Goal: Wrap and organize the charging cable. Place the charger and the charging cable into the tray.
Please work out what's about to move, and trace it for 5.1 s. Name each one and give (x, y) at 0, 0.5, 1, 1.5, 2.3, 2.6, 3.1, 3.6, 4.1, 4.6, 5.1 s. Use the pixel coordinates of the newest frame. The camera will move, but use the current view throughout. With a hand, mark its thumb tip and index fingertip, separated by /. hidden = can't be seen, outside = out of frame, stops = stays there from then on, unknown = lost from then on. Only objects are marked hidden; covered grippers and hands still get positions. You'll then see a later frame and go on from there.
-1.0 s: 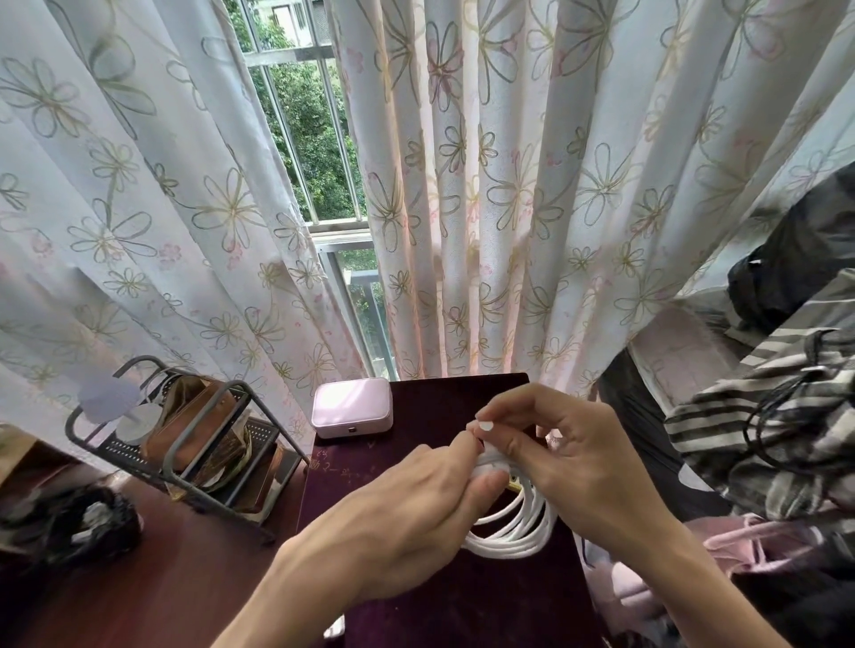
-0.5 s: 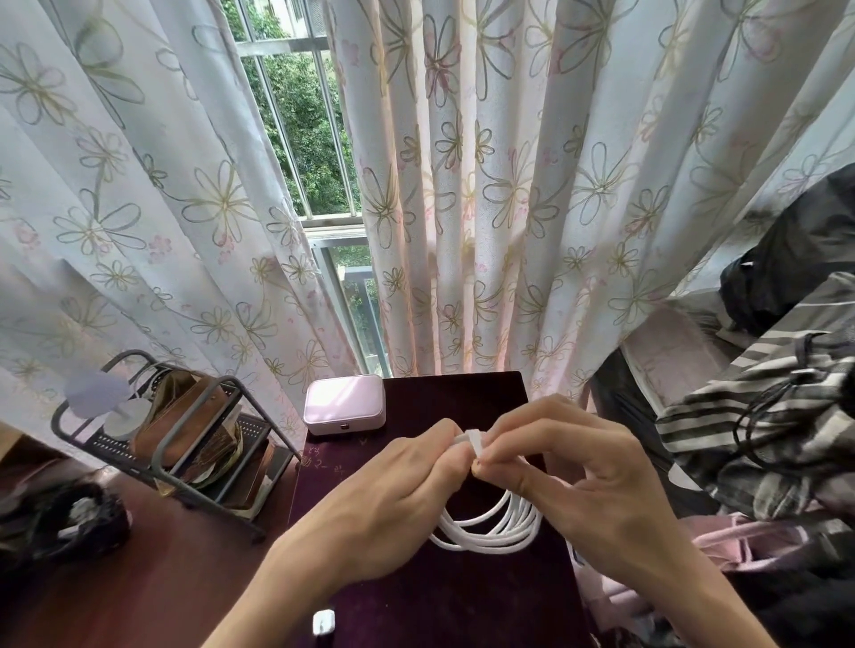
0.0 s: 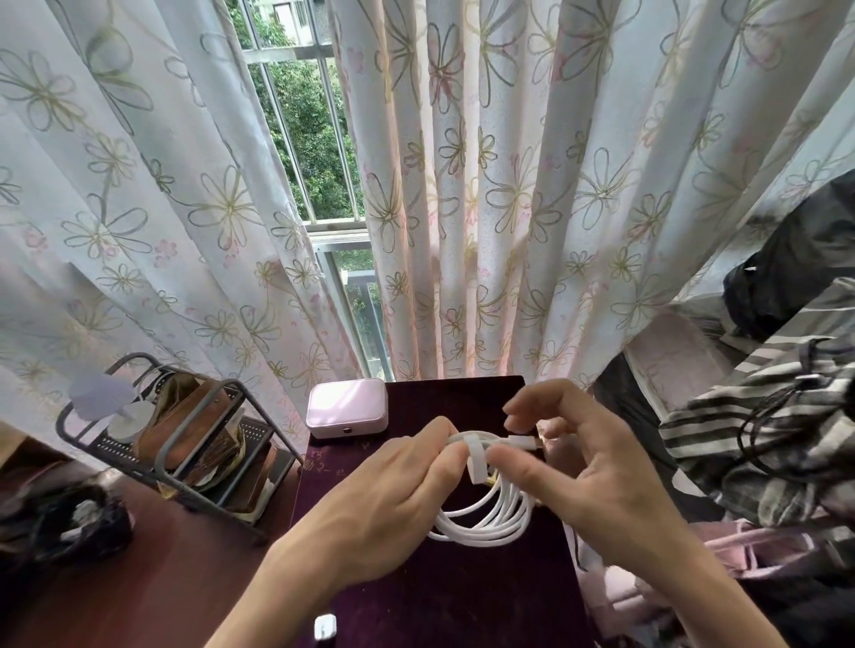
coiled white charging cable: (486, 494) (483, 516) (481, 514) (481, 523) (472, 511) (475, 517) (476, 521) (451, 588) outside outside (451, 643)
small white charger plug: (325, 628) (325, 628) (325, 628) (325, 628) (325, 628) (325, 628) (325, 628) (325, 628) (325, 628) (340, 616) outside
left hand: (465, 444)/(449, 477) (473, 471)/(451, 501) (470, 472)/(460, 493) (472, 480)/(457, 502) (458, 438)/(443, 493) (468, 457)/(439, 495) (461, 472)/(451, 509) (417, 554)/(444, 584) (334, 631)/(302, 639) (353, 612)/(350, 635) outside
right hand: (493, 457)/(505, 408) (462, 484)/(446, 439) (478, 457)/(460, 445) (465, 442)/(462, 436) (471, 485)/(469, 471) (468, 485)/(467, 448) (468, 489)/(459, 484) (469, 574)/(465, 602) outside outside (464, 638)/outside

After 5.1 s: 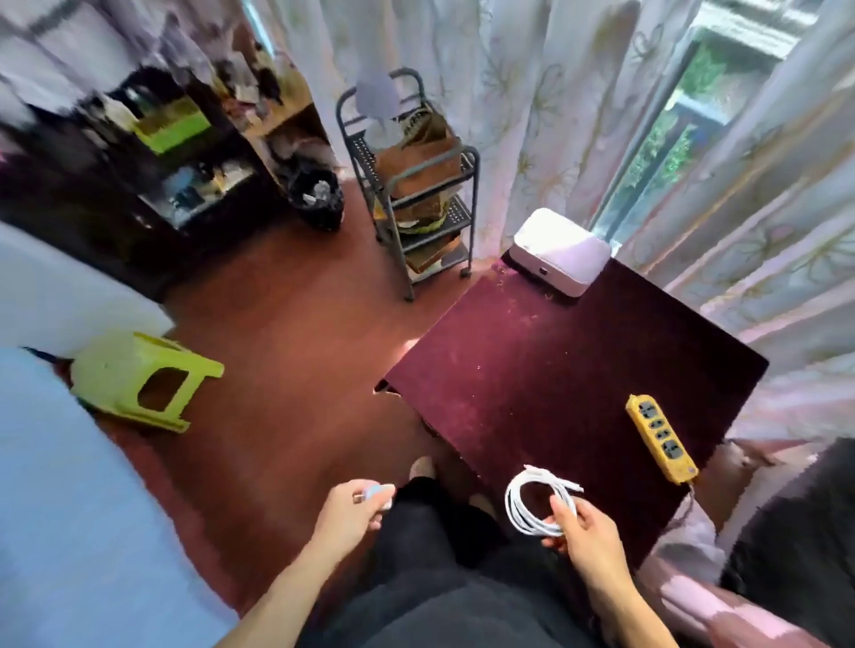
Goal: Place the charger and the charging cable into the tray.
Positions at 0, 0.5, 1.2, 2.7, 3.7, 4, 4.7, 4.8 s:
coiled white charging cable: (540, 501) (393, 427) (289, 310) (158, 77) (141, 59) (161, 87) (186, 119) (182, 115)
small white charger plug: (377, 496) (243, 558) (118, 373) (46, 99) (58, 62) (79, 72) (118, 96) (122, 95)
left hand: (387, 497)/(385, 505) (241, 545)/(251, 556) (122, 364)/(127, 370) (52, 95)/(56, 103) (62, 58)/(69, 66) (83, 71)/(85, 73) (115, 93)/(121, 101) (120, 92)/(124, 101)
right hand: (553, 509)/(546, 524) (404, 422)/(401, 436) (297, 309)/(297, 319) (161, 75)/(158, 79) (141, 53)/(146, 63) (163, 81)/(168, 91) (193, 112)/(196, 118) (189, 107)/(190, 114)

